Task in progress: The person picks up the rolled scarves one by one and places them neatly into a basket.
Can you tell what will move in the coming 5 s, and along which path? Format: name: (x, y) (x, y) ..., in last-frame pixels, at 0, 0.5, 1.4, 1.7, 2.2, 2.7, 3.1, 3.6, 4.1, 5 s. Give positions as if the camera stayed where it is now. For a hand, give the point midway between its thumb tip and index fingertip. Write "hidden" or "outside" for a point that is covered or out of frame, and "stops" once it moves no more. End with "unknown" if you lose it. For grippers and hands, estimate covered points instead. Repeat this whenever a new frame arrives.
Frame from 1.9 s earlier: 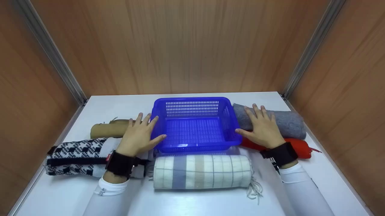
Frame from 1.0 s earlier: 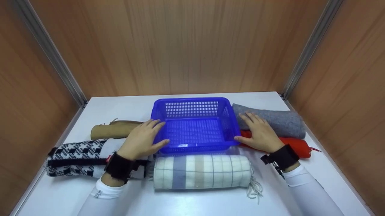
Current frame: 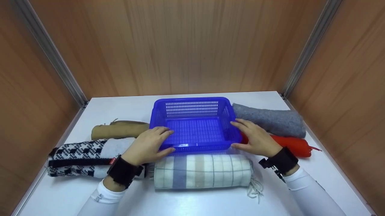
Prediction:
left hand: (171, 141) (175, 146) (177, 155) (176, 158) (176, 162) (178, 165) (179, 167) (180, 170) stops
right hand: (229, 135) (227, 139) (225, 146) (225, 150) (224, 155) (224, 160) (222, 164) (221, 168) stops

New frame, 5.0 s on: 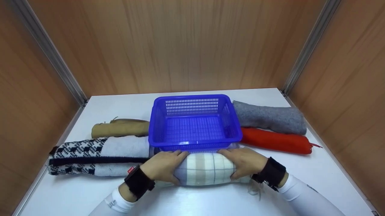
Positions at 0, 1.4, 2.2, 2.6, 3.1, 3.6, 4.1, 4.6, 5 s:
rolled cream plaid scarf: (204, 169) (205, 167) (205, 164) (205, 162) (205, 159) (205, 155) (204, 151) (203, 146) (202, 143)
left hand: (183, 170) (182, 168) (182, 165) (182, 163) (180, 160) (181, 158) (180, 153) (179, 148) (179, 145)
right hand: (220, 166) (224, 165) (225, 162) (225, 161) (225, 157) (225, 153) (225, 148) (224, 144) (223, 141)

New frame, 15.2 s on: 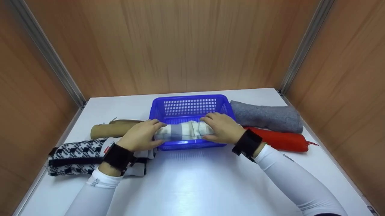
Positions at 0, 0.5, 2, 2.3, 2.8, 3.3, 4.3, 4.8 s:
left hand: (162, 134) (158, 136) (146, 142) (141, 143) (133, 145) (124, 147) (102, 152) (95, 152)
right hand: (198, 129) (196, 133) (187, 141) (183, 143) (176, 147) (171, 149) (167, 153) (164, 155)

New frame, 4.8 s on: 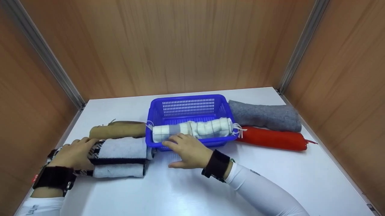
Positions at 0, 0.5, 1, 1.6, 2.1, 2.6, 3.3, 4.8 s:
rolled black-and-white houndstooth scarf: (97, 158) (98, 158) (98, 158) (98, 160) (98, 164) (99, 166) (98, 168) (97, 171)
left hand: (94, 154) (91, 156) (91, 156) (90, 160) (92, 164) (93, 166) (93, 167) (96, 172)
right hand: (162, 156) (161, 157) (159, 159) (152, 160) (144, 163) (134, 163) (124, 166) (128, 171)

